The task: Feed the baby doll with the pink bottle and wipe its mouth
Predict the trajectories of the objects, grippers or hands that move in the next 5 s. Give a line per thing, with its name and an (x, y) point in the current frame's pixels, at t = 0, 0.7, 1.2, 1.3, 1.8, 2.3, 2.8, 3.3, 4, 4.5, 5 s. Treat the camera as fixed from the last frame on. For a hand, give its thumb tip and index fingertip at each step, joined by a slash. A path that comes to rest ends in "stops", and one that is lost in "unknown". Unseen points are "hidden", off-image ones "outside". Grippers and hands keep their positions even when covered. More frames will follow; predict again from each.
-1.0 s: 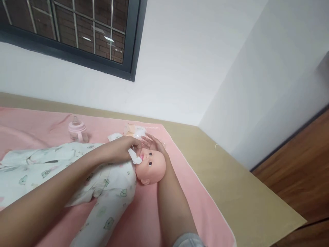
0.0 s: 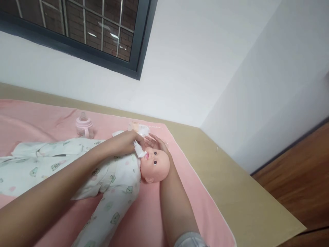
white tissue: (139, 150) (142, 152) (143, 153) (143, 153) (141, 149) (138, 155) (137, 153) (139, 150) (145, 153) (146, 150) (140, 136)
left hand: (130, 150)/(143, 153) (132, 152)/(147, 155) (133, 152)/(149, 156) (133, 151)/(149, 156) (133, 151)/(147, 153) (131, 154)/(144, 158) (129, 151)/(143, 156) (131, 150)/(143, 153) (136, 153)/(149, 156) (141, 149)/(150, 153) (139, 138)/(141, 131)
right hand: (155, 136)/(151, 135) (154, 136)/(150, 135) (154, 137)/(150, 134) (154, 137)/(150, 134) (154, 137)/(150, 135) (155, 137)/(151, 135) (154, 137)/(150, 136) (154, 137)/(150, 135) (155, 136)/(150, 135) (155, 138)/(150, 135) (161, 133)/(156, 132)

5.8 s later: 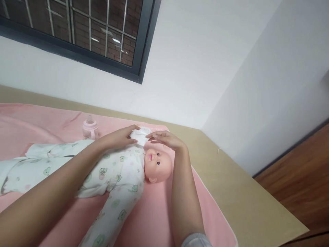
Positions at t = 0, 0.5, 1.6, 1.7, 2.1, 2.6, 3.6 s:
pink baby bottle: (90, 129) (90, 129) (90, 128) (91, 128) (90, 126) (106, 118) (139, 128)
clear bottle cap: hidden hidden (170, 140) (170, 141) (167, 143) (171, 136) (147, 119)
left hand: (138, 141)/(139, 130) (107, 114)/(106, 108) (90, 134)/(93, 124) (91, 134)/(94, 124) (92, 129)/(90, 123) (111, 121)/(110, 109) (140, 137)/(140, 114)
right hand: (153, 137)/(147, 138) (152, 136)/(150, 131) (168, 139)/(166, 136) (168, 141)/(169, 136) (164, 147)/(167, 140) (166, 134)/(171, 133) (132, 129)/(150, 103)

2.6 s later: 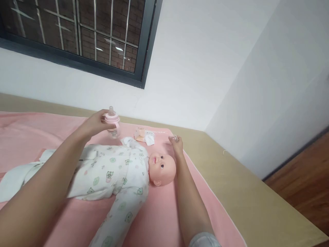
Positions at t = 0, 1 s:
pink baby bottle: (112, 123) (143, 132)
clear bottle cap: (175, 139) (150, 123)
left hand: (116, 126)/(115, 115) (144, 141)/(143, 119)
right hand: (169, 137)/(174, 136) (137, 134)/(152, 108)

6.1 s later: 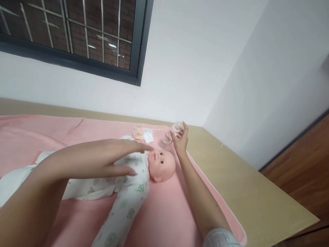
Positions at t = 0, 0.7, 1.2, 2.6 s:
pink baby bottle: (173, 134) (144, 134) (121, 124) (96, 134)
clear bottle cap: (178, 127) (154, 124) (183, 119) (171, 147)
right hand: (171, 132)/(183, 123) (143, 138)/(159, 115) (175, 122)/(190, 113) (170, 145)/(176, 140)

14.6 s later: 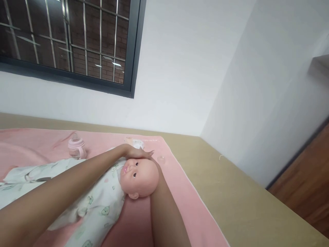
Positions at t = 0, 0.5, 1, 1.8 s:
left hand: (158, 155)/(152, 166) (160, 158)/(152, 170) (133, 130)/(132, 141) (137, 146)/(136, 147)

